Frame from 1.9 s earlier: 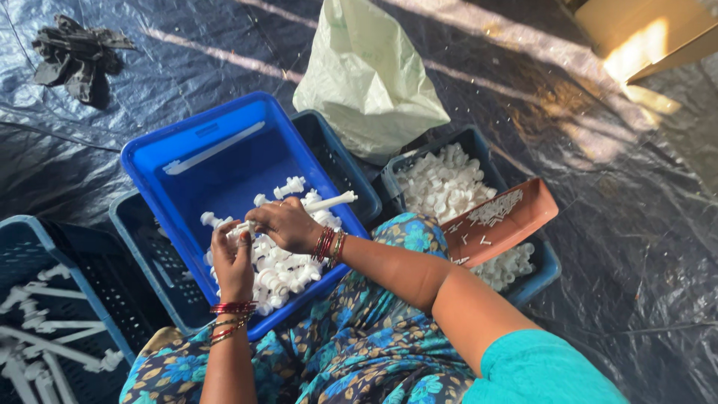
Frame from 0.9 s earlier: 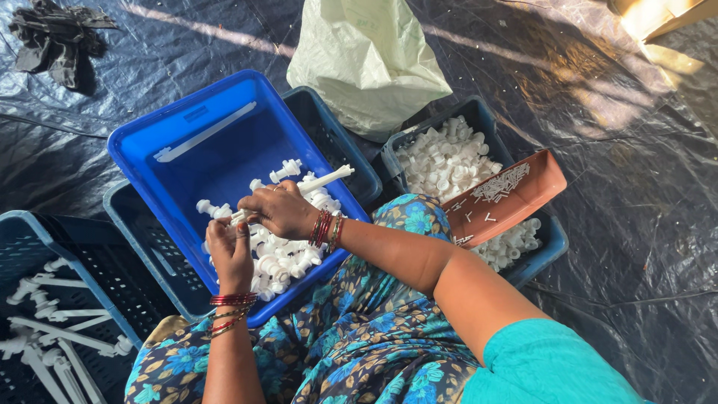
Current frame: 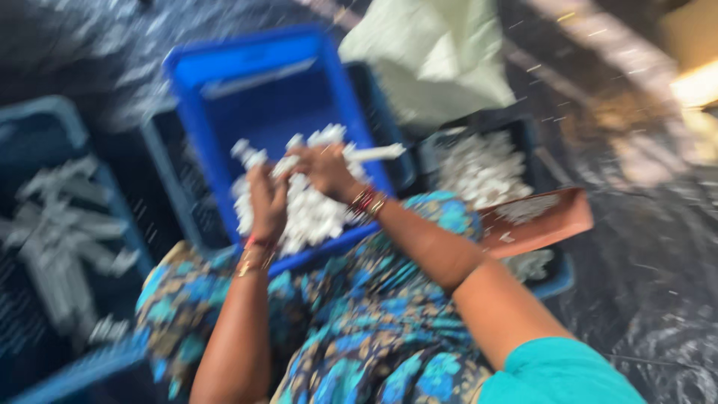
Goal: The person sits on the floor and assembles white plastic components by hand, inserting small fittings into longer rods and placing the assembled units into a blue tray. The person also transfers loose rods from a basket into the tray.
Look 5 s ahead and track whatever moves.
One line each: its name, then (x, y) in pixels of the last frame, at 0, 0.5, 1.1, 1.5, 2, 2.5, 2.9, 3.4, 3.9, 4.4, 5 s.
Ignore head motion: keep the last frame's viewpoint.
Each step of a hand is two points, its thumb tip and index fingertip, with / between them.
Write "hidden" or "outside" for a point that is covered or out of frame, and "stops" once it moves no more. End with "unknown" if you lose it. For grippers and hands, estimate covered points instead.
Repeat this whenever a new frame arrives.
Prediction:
long white plastic rod: (342, 158) (342, 158) (339, 164) (347, 164) (353, 153) (336, 144) (323, 129) (312, 127) (315, 123) (315, 120) (340, 121)
white plastic valve fitting: (277, 169) (287, 171) (290, 171) (290, 179) (289, 176) (272, 171) (263, 168) (253, 168) (258, 167) (258, 165) (279, 168)
left hand: (286, 175)/(275, 167) (295, 173)/(282, 163) (295, 176)/(285, 167) (294, 184)/(284, 174) (293, 184)/(285, 171) (272, 172)/(274, 170) (256, 172)/(262, 175) (245, 170)/(254, 170) (251, 167)/(260, 165) (252, 164)/(262, 164) (274, 168)/(282, 169)
right hand: (302, 173)/(289, 172) (301, 173)/(294, 160) (300, 174)/(293, 164) (299, 182)/(290, 171) (302, 178)/(294, 166) (416, 100)/(440, 76) (455, 222)/(471, 213) (460, 209)/(442, 208) (452, 222)/(456, 221) (486, 174)/(488, 177) (313, 171)/(313, 165)

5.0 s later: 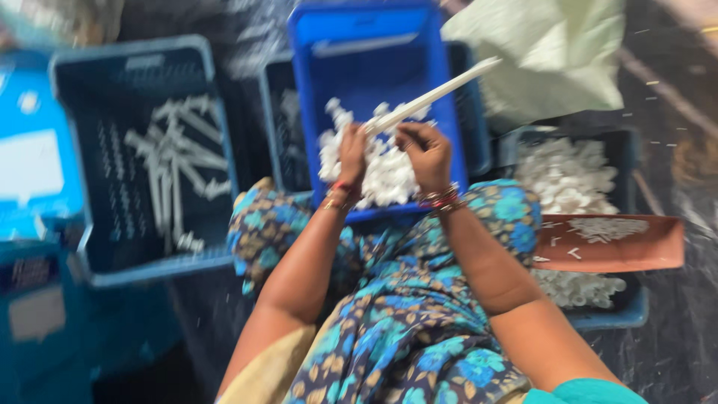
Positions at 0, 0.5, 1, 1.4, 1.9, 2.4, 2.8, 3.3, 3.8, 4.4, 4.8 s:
long white plastic rod: (432, 95) (449, 85) (440, 103) (435, 104) (443, 145) (436, 153) (439, 153) (438, 125) (199, 103) (189, 134) (189, 134)
white plastic valve fitting: (363, 130) (378, 131) (382, 134) (377, 136) (371, 138) (361, 135) (361, 136) (363, 130) (229, 121) (196, 104) (196, 104)
left hand: (360, 129)/(366, 132) (371, 129)/(376, 135) (380, 133)/(379, 132) (376, 138)/(376, 129) (365, 135)/(368, 136) (369, 139)/(364, 136) (375, 136)/(366, 134) (370, 129)/(360, 122) (261, 109)/(224, 121) (328, 108)/(313, 108) (352, 114)/(338, 112)
right hand: (399, 133)/(400, 127) (381, 139)/(383, 135) (389, 140)/(390, 145) (381, 139)/(378, 137) (376, 154)/(387, 134) (367, 155)/(382, 138) (371, 150)/(380, 142) (372, 141)/(382, 112) (409, 112)/(423, 92) (396, 114)/(391, 104) (396, 136)/(376, 115)

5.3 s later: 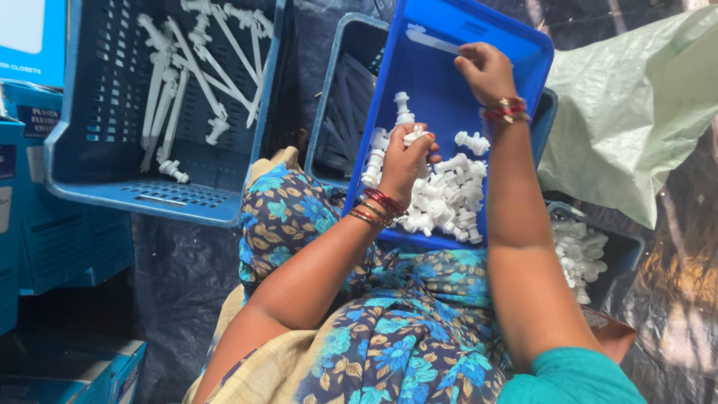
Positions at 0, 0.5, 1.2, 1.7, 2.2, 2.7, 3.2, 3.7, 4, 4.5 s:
long white plastic rod: (454, 48) (456, 64) (477, 177) (497, 186) (494, 189) (514, 187) (506, 149) (500, 145) (499, 144) (521, 128)
white plastic valve fitting: (416, 137) (410, 129) (442, 158) (450, 156) (451, 163) (452, 168) (420, 144) (421, 147) (420, 147) (426, 146)
left hand: (429, 136)/(424, 127) (425, 129)/(418, 123) (455, 165)/(447, 148) (458, 166)/(455, 149) (454, 171)/(451, 159) (454, 176)/(453, 160) (422, 142)/(423, 136) (415, 145)/(415, 147) (417, 145)/(417, 146) (430, 133)/(436, 131)
right hand: (457, 59)/(462, 48) (450, 78)/(460, 58) (466, 176)/(474, 155) (462, 168)/(467, 154) (458, 176)/(460, 162) (463, 179)/(462, 165) (595, 196)/(645, 187) (517, 296)/(526, 296) (528, 284)/(511, 276) (528, 287)/(523, 289)

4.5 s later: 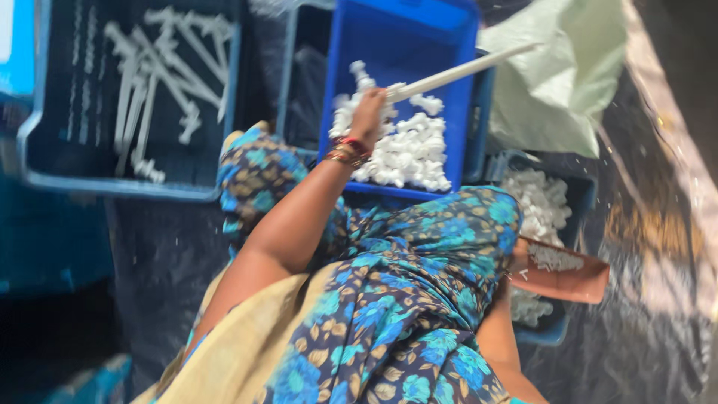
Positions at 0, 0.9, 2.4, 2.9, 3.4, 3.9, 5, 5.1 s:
long white plastic rod: (462, 71) (472, 68) (476, 103) (483, 132) (462, 142) (470, 144) (147, 181) (147, 181)
white plastic valve fitting: (384, 99) (394, 110) (392, 113) (396, 112) (386, 112) (388, 113) hidden hidden
left hand: (385, 85)/(391, 84) (391, 98)/(396, 105) (394, 119)/(393, 118) (384, 106)/(387, 107) (395, 115)/(387, 106) (398, 119)/(387, 109) (334, 62)/(299, 35) (339, 73)/(307, 45)
right hand: (501, 229)/(497, 233) (402, 112)/(406, 109) (394, 125)/(390, 126) (394, 126)/(416, 106) (386, 128)/(403, 113) (397, 119)/(407, 118) (404, 111)/(417, 88) (399, 122)/(413, 100)

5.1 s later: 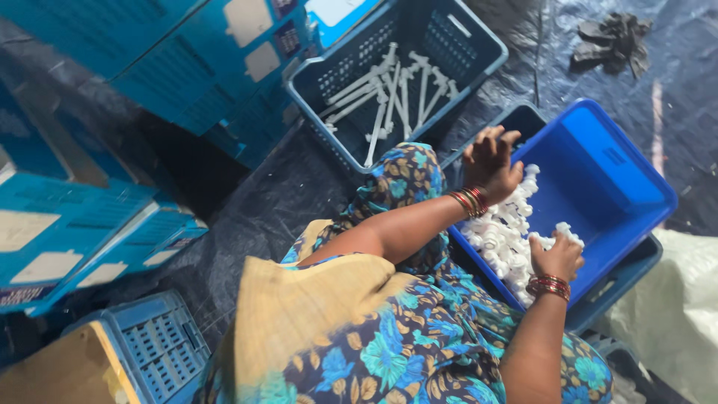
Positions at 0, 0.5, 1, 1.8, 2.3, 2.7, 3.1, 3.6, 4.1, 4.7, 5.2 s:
handful of white plastic fittings: (505, 238) (513, 228) (514, 239) (498, 240) (503, 236) (506, 236) (510, 231) (511, 225) (555, 215) (543, 219) (533, 227)
left hand: (522, 163)/(517, 129) (486, 229)/(502, 215) (486, 204)/(499, 181) (493, 237)/(500, 197) (495, 246)/(502, 203) (494, 247)/(504, 199) (516, 241)/(506, 200) (522, 226)/(512, 212) (550, 201)/(560, 188) (548, 193)/(562, 197) (543, 203)/(551, 211)
right hand: (530, 239)/(556, 232) (491, 237)/(519, 232) (489, 244)/(521, 234) (515, 252)/(547, 261) (505, 249)/(555, 268) (495, 252)/(542, 265) (505, 248)/(532, 244) (514, 228)/(525, 223) (562, 241)/(589, 238) (582, 243)/(570, 225) (579, 238)/(563, 221)

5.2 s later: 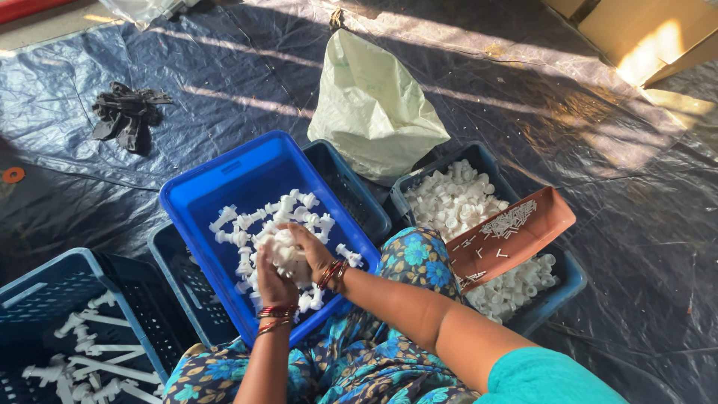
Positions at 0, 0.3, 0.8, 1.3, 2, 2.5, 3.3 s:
bright blue plastic tray: (267, 236) (267, 236) (267, 236) (267, 236) (271, 231) (202, 265) (170, 266)
left hand: (255, 247)/(269, 233) (260, 251)/(274, 240) (268, 262)/(272, 242) (258, 253)/(253, 240) (234, 275)/(209, 279) (134, 322)/(112, 324) (99, 347)/(86, 349)
right hand: (296, 218)/(281, 222) (284, 235)/(276, 235) (277, 244)/(272, 239) (279, 257)/(279, 231) (339, 213)/(345, 202) (275, 251)/(275, 228) (324, 220)/(337, 211)

